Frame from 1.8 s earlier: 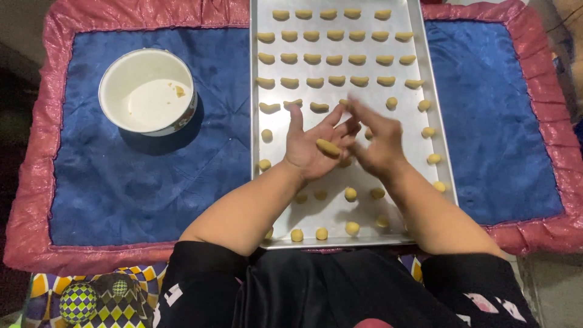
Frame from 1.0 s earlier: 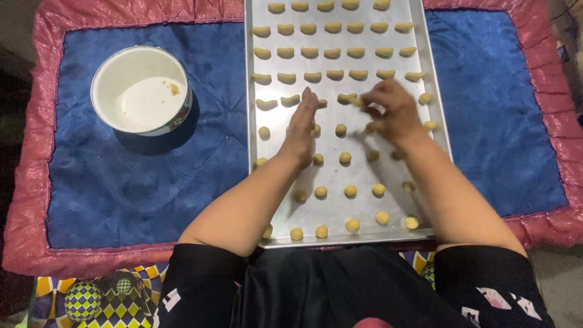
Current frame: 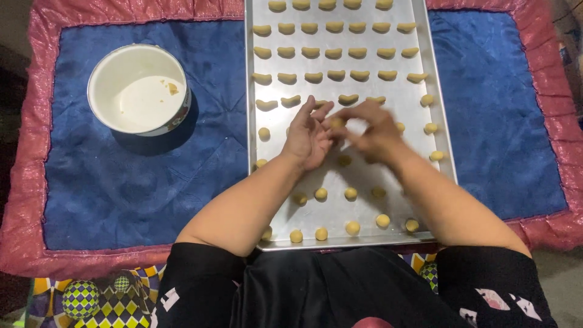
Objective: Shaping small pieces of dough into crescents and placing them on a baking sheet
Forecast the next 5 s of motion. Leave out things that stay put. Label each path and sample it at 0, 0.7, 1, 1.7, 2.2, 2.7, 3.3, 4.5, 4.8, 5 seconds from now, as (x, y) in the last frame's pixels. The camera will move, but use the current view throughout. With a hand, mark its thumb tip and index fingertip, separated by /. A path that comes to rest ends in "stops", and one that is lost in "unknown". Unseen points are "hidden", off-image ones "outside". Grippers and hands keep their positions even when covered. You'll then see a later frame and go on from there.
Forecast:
yellow dough piece: (336, 123) hidden hidden (328, 142) (335, 142) (404, 98) (400, 100) stops
yellow dough piece: (426, 100) (426, 100) (426, 100) (426, 100) (426, 100) (427, 103) (427, 104) hidden hidden (337, 148)
left hand: (306, 99)/(327, 105) (302, 109)/(346, 88) (309, 130)/(366, 70) (276, 102)/(336, 100) (336, 105)/(334, 87) (336, 103)/(326, 99) (325, 98)/(325, 99) (292, 117)/(339, 95) (290, 119)/(340, 95) (280, 104)/(346, 97)
right hand: (332, 130)/(338, 115) (312, 158)/(338, 85) (313, 155)/(354, 80) (368, 139)/(356, 71) (327, 146)/(328, 147) (407, 104)/(408, 96) (431, 111)/(424, 106) (340, 134)/(371, 66) (330, 140)/(365, 71) (391, 133)/(367, 60)

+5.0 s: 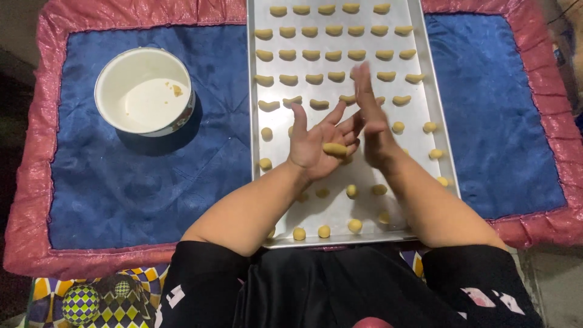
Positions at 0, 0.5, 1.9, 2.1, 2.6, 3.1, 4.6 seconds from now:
yellow dough piece: (335, 149) (329, 152) hidden hidden (419, 100) stops
yellow dough piece: (266, 133) (266, 133) (266, 133) (266, 133) (272, 132) (299, 133) (300, 134)
left hand: (279, 105)/(344, 98) (281, 107)/(322, 91) (248, 71)/(261, 56) (229, 66)/(245, 50) (239, 73)/(242, 67) (271, 90)/(311, 104) (249, 101)/(311, 91)
right hand: (390, 133)/(366, 62) (328, 152)/(327, 150) (408, 111)/(402, 106) (384, 112)/(387, 91) (271, 135)/(266, 124) (308, 121)/(298, 79) (328, 139)/(315, 83)

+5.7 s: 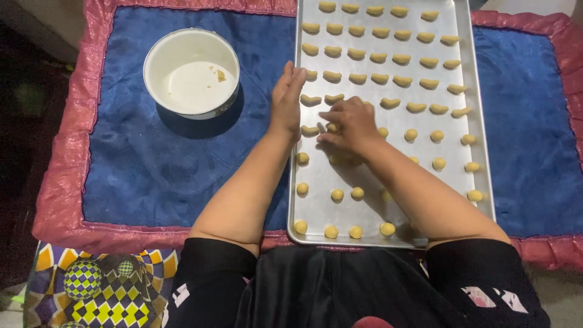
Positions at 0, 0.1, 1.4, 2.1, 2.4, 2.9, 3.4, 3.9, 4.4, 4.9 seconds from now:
yellow dough piece: (333, 128) (334, 128) hidden hidden (359, 142) (360, 141) (346, 127) (347, 120) stops
left hand: (301, 69)/(288, 64) (303, 68)/(292, 64) (323, 113)/(368, 101) (338, 153)/(387, 86) (308, 101)/(375, 100) (345, 95)/(340, 78) (326, 86)/(315, 74) (332, 90)/(327, 92) (344, 112)/(385, 131) (321, 106)/(365, 109)
right hand: (323, 137)/(322, 118) (328, 137)/(329, 124) (340, 118)/(390, 81) (337, 130)/(382, 88) (397, 141)/(388, 74) (348, 141)/(345, 135) (343, 138)/(343, 127) (363, 134)/(361, 123) (350, 139)/(362, 91) (319, 179)/(357, 121)

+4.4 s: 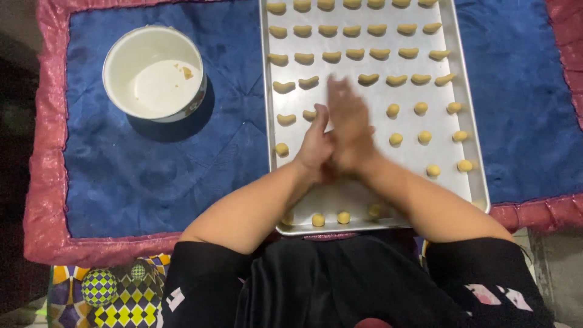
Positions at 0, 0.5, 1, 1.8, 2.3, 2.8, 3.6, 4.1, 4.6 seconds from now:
yellow dough piece: hidden hidden hidden (325, 143) (327, 145) (344, 115) stops
left hand: (315, 103)/(361, 118) (291, 100)/(339, 96) (297, 111)/(375, 71) (273, 98)/(340, 93) (324, 95)/(318, 77) (296, 82)/(294, 75) (311, 99)/(325, 107) (284, 100)/(334, 105) (295, 104)/(346, 103)
right hand: (325, 131)/(331, 78) (297, 176)/(328, 112) (311, 123)/(370, 78) (338, 140)/(349, 106) (323, 151)/(325, 150) (352, 124)/(345, 115) (349, 128)/(351, 101) (305, 201)/(302, 121) (334, 132)/(366, 72)

